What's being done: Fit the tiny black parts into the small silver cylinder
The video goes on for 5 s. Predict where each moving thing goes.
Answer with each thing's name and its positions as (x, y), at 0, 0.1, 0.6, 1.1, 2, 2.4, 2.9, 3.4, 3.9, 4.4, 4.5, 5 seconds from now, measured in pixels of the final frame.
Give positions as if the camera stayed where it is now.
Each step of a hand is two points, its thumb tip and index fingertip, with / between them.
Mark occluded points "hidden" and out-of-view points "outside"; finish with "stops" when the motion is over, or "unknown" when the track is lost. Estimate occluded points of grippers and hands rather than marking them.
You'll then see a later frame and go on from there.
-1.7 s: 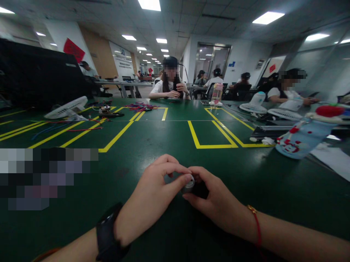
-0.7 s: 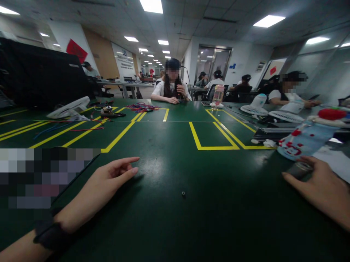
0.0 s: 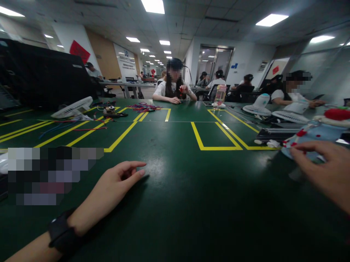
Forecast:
small silver cylinder: (301, 173) (301, 173) (301, 173) (262, 178) (196, 186) (197, 187) (234, 170) (289, 170) (289, 170) (289, 170) (289, 170) (253, 168)
tiny black ring part: hidden hidden hidden hidden (196, 180) (189, 171) (186, 193) (186, 193) (249, 174) (296, 160) (294, 162) (248, 172)
left hand: (144, 171)/(144, 164) (144, 171)/(145, 164) (144, 171)/(145, 164) (144, 171)/(145, 165) (197, 178)/(200, 179) (190, 175)/(192, 174) (168, 181)/(170, 169) (144, 170)/(144, 164) (146, 171)/(147, 167) (147, 172)/(148, 169) stops

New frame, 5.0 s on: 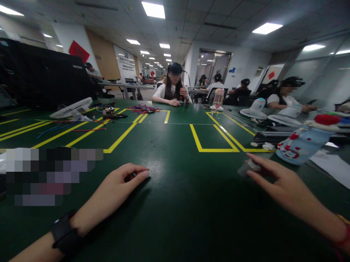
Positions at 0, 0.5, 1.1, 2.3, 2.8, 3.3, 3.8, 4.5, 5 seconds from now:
small silver cylinder: (248, 169) (189, 188) (193, 191) hidden (286, 176) (247, 181) (188, 188) (201, 188) (291, 176)
tiny black ring part: (244, 172) (190, 184) (185, 195) hidden (292, 167) (246, 174) (188, 184) (186, 194) (185, 194)
left hand: (149, 172)/(150, 171) (179, 179)/(183, 172) (186, 196)/(188, 194) (138, 169)/(139, 167) (139, 169)/(140, 167) (140, 169)/(141, 168) (178, 182)/(183, 180) (187, 196)/(189, 194) (142, 175)/(145, 170)
right hand: (253, 174)/(249, 155) (189, 203)/(191, 170) (193, 206)/(187, 180) (256, 160)/(256, 157) (294, 166)/(299, 167) unknown

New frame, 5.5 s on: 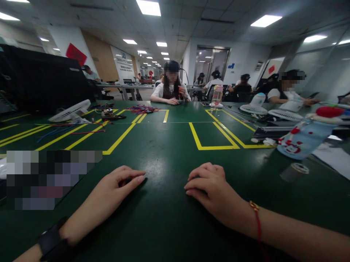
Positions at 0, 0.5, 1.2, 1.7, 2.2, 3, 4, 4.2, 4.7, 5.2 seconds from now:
small silver cylinder: (294, 172) (294, 172) (281, 169) (191, 188) (192, 188) (290, 169) (294, 172) stops
tiny black ring part: (185, 191) hidden hidden (192, 183) (190, 173) (186, 196) (296, 163) (297, 163) (300, 162) (255, 170)
left hand: (144, 177)/(147, 173) (148, 177)/(151, 173) (148, 178)/(151, 175) (153, 182)/(156, 175) (188, 174)/(191, 174) (145, 175)/(149, 170) (150, 178)/(152, 174) (150, 177)/(151, 176) stops

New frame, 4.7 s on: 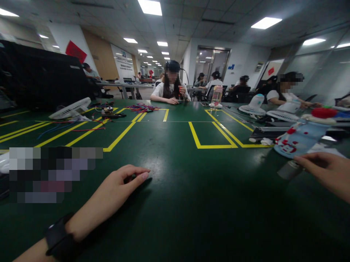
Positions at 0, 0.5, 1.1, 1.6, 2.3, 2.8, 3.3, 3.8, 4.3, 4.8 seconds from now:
small silver cylinder: (289, 170) (290, 170) (187, 183) (197, 182) (288, 169) (284, 169) (284, 169) (284, 169) (286, 171) (191, 184)
tiny black ring part: (295, 160) (251, 167) (187, 178) (188, 181) (186, 189) (197, 174) (248, 167) (290, 161) (264, 164) (231, 169)
left hand: (149, 174)/(150, 173) (150, 175)/(152, 174) (161, 179)/(164, 171) (188, 182)/(190, 182) (142, 170)/(143, 163) (142, 174)/(144, 170) (146, 175)/(148, 172) stops
right hand: (295, 159)/(302, 163) (293, 167)/(292, 158) (188, 199)/(185, 163) (198, 196)/(193, 177) (277, 168)/(290, 158) (201, 176)/(198, 175) unknown

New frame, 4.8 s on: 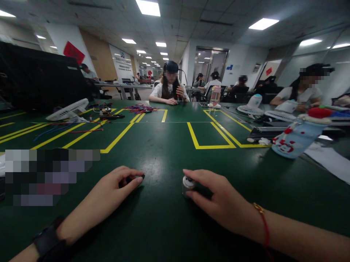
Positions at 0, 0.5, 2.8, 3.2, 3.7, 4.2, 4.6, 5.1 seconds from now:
small silver cylinder: (188, 186) (188, 183) (282, 169) (250, 163) (185, 183) (193, 183) (245, 165) (277, 170)
tiny black ring part: (231, 169) (189, 175) hidden hidden (186, 179) (186, 190) stops
left hand: (142, 178)/(144, 174) (188, 173)/(192, 176) (142, 180)/(146, 174) (146, 179)/(148, 176) (170, 178)/(176, 169) (186, 190)/(187, 190) (156, 178)/(157, 170) (140, 174)/(143, 174)
right hand: (193, 195)/(184, 173) (189, 196)/(186, 172) (292, 163)/(288, 158) (254, 167)/(250, 152) (187, 199)/(187, 167) (194, 198)/(190, 172) (241, 170)/(243, 154) (215, 186)/(208, 166)

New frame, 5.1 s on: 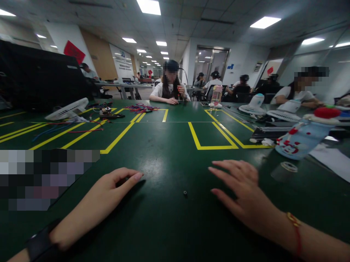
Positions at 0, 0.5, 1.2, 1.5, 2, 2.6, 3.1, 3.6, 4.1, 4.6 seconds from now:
small silver cylinder: (284, 172) (284, 172) (284, 172) (284, 172) (209, 187) (192, 191) (196, 190) (289, 170) stops
tiny black ring part: (185, 193) (236, 177) (290, 161) hidden hidden hidden (187, 195) (186, 195) (184, 197) (300, 165)
left hand: (140, 176)/(144, 176) (142, 179)/(145, 179) (144, 181)/(146, 182) (144, 181)/(146, 183) (146, 181)/(147, 181) (193, 181)/(199, 183) (189, 199)/(190, 195) (145, 175)/(146, 168) (150, 178)/(150, 172) (152, 179)/(153, 176)
right hand: (218, 189)/(211, 168) (273, 155)/(276, 153) (293, 165)/(293, 164) (293, 167)/(286, 159) (213, 190)/(200, 166) (193, 207)/(188, 178) (196, 205)/(190, 179) (281, 170)/(286, 162) (192, 198)/(188, 194) (300, 162)/(304, 166)

